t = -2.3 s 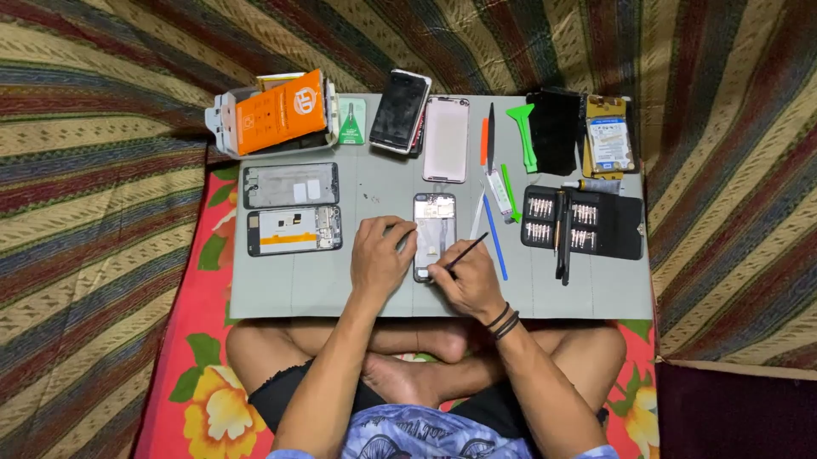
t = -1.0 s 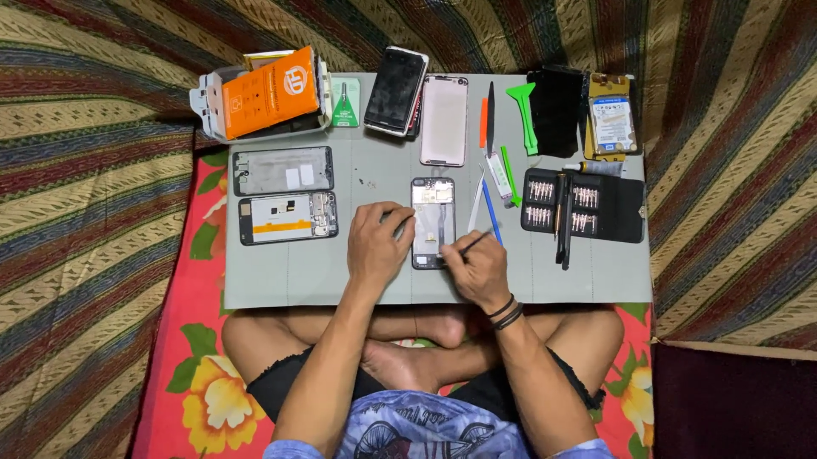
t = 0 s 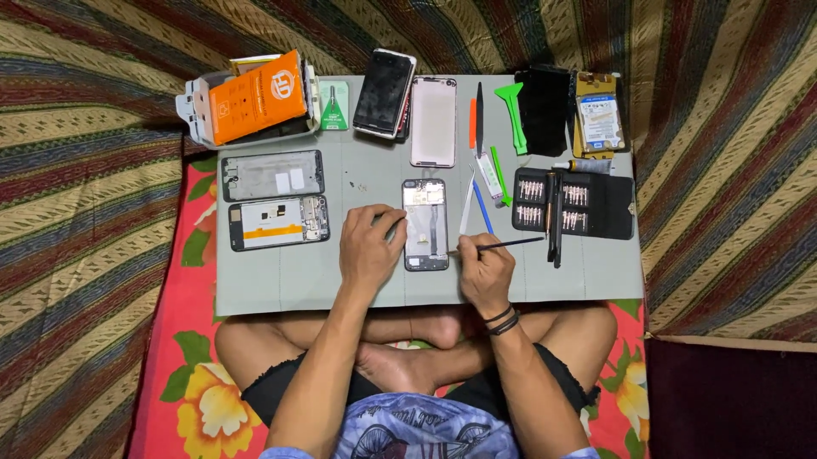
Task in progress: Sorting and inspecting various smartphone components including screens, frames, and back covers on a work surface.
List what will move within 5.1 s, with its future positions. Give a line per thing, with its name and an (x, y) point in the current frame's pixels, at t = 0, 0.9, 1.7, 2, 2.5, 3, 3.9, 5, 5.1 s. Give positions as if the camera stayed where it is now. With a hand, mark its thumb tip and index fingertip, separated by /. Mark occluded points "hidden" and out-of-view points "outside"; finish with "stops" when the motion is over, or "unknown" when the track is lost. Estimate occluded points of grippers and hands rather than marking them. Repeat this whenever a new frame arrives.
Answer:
thin dark-handled brush: (498, 245) (503, 272) (504, 258) (481, 236) (474, 191) (480, 194) (486, 185) (482, 198) (483, 199)
right hand: (466, 233)/(461, 255) (470, 254)/(465, 265) (475, 251)/(468, 267) (466, 216)/(460, 206) (454, 183)/(451, 188) (457, 183)/(454, 188) (457, 186)/(455, 199) (454, 184)/(450, 186) (457, 181)/(450, 182)

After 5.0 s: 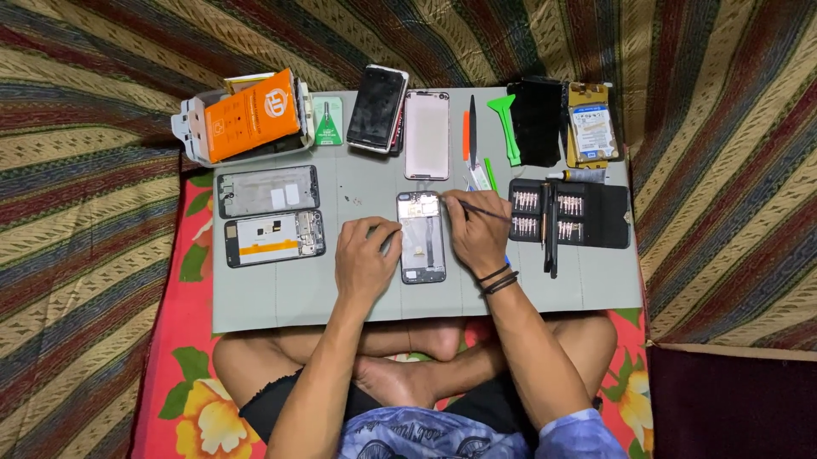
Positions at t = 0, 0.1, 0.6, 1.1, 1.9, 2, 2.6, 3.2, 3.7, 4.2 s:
thin dark-handled brush: (475, 208) (476, 209) (477, 209) (476, 212) (478, 218) (474, 221) (475, 220) (472, 228) (448, 245) (447, 243)
left hand: (398, 232)/(399, 230) (397, 233)/(398, 230) (398, 233)/(398, 230) (398, 234)/(398, 230) (398, 234)/(398, 232) (398, 234)/(398, 231) (399, 235)/(399, 231) (400, 235)/(399, 231) (409, 244)/(403, 228) (411, 241)/(393, 223)
right hand: (447, 195)/(442, 196) (449, 192)/(442, 193) (445, 197)/(442, 199) (446, 200)/(443, 200) (451, 197)/(445, 197) (444, 202)/(438, 202) (448, 202)/(442, 204) (454, 198)/(449, 193) (432, 213)/(432, 209) (438, 214)/(434, 210)

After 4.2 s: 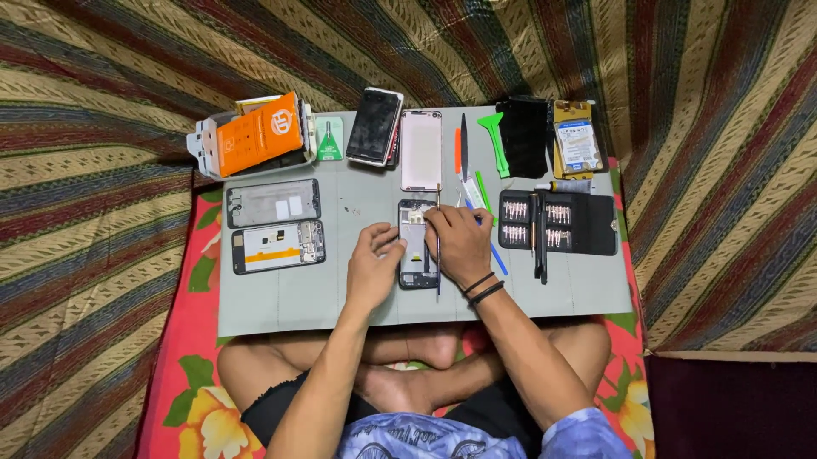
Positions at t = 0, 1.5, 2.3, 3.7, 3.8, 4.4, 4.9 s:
black phone frame with silver plate: (417, 244) (416, 191) (405, 223) stops
thin dark-handled brush: (438, 245) (458, 270) (444, 275) (440, 281) (439, 281) (445, 282) (453, 281)
left hand: (404, 243)/(388, 228) (422, 216)/(387, 180) (392, 240)/(388, 230) (391, 249)/(385, 237) (391, 249)/(386, 236) (393, 249)/(386, 236) (387, 254)/(388, 234)
right hand: (429, 217)/(426, 214) (442, 223)/(437, 226) (423, 255)/(429, 252) (423, 257)/(425, 255) (422, 257)/(424, 255) (426, 257)/(427, 256) (433, 258)/(433, 257)

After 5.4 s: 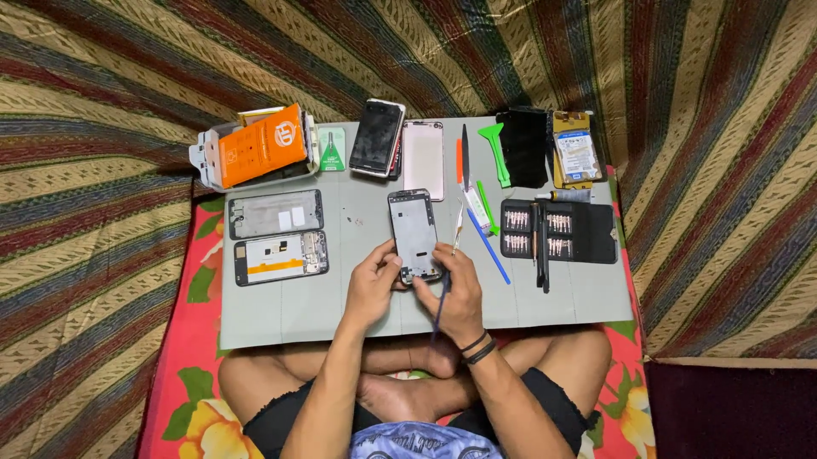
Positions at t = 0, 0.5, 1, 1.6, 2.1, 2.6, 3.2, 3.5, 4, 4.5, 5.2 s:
black phone frame with silver plate: (415, 235) (413, 232) (438, 197) (426, 156) (414, 219) (407, 246) (407, 252) stops
thin dark-handled brush: (446, 286) (432, 280) (432, 235) (431, 185) (423, 270) (461, 284) (471, 263) (471, 225) stops
left hand: (396, 262)/(397, 244) (401, 264)/(400, 245) (390, 257)/(380, 230) (392, 260)/(385, 236) (391, 257)/(388, 234) (394, 262)/(389, 238) stops
right hand: (414, 276)/(433, 254) (401, 273)/(431, 241) (423, 236)/(459, 199) (418, 190)/(441, 149) (409, 260)/(431, 219) (460, 261)/(457, 237) (484, 242)/(465, 220) (482, 233)/(466, 211) (480, 157)/(482, 145) (480, 146)/(478, 141) (476, 148)/(480, 145)

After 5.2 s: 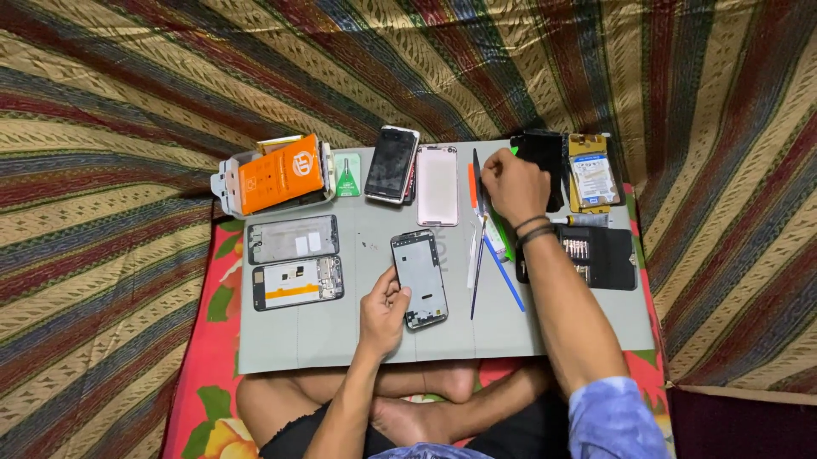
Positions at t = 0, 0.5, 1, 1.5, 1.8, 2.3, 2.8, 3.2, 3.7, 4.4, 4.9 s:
left hand: (405, 291)/(404, 265) (404, 291)/(403, 266) (404, 292)/(403, 267) (407, 293)/(406, 267) (413, 291)/(408, 268) (415, 284)/(398, 263) (409, 278)/(399, 260) (405, 281)/(399, 261) (411, 288)/(402, 272) (432, 304)/(433, 292) (381, 282)/(381, 275)
right hand: (487, 174)/(491, 172) (452, 271)/(457, 254) (462, 282)/(459, 275) (462, 282)/(462, 276) (461, 282)/(461, 275) (461, 281)/(461, 276) (456, 280)/(457, 276) (452, 291)/(453, 283) (448, 299)/(449, 291) (442, 299)/(443, 292) (441, 298)/(444, 291)

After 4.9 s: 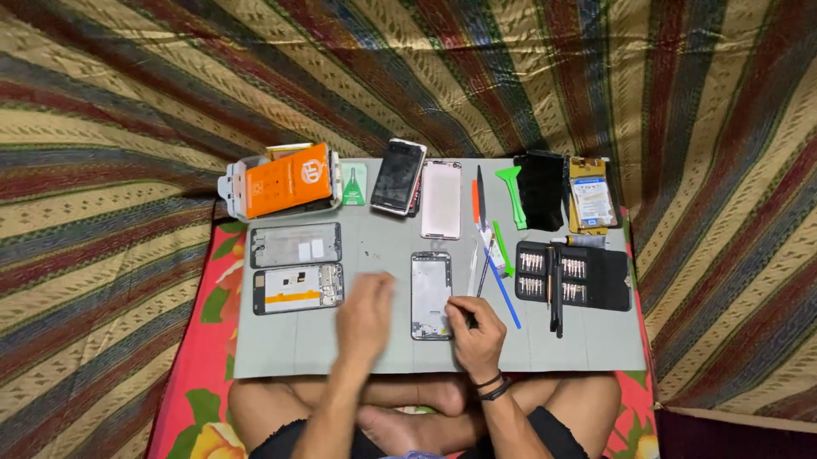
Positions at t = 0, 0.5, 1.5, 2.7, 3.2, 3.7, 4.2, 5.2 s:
white and blue phone battery: (592, 201) (592, 201) (592, 201) (595, 202) (617, 197) (613, 199) (596, 199) (599, 193)
left hand: (389, 289)/(388, 282) (305, 217)/(300, 215) (367, 283)/(368, 280) (390, 306)/(393, 302) (390, 306)/(392, 301) (389, 312)/(392, 304) stops
right hand: (448, 309)/(452, 302) (457, 299)/(455, 301) (461, 300)/(459, 301) (580, 223)/(611, 209) (596, 213)/(630, 206) (597, 215)/(629, 205) (574, 215)/(620, 199) (603, 202)/(617, 200)

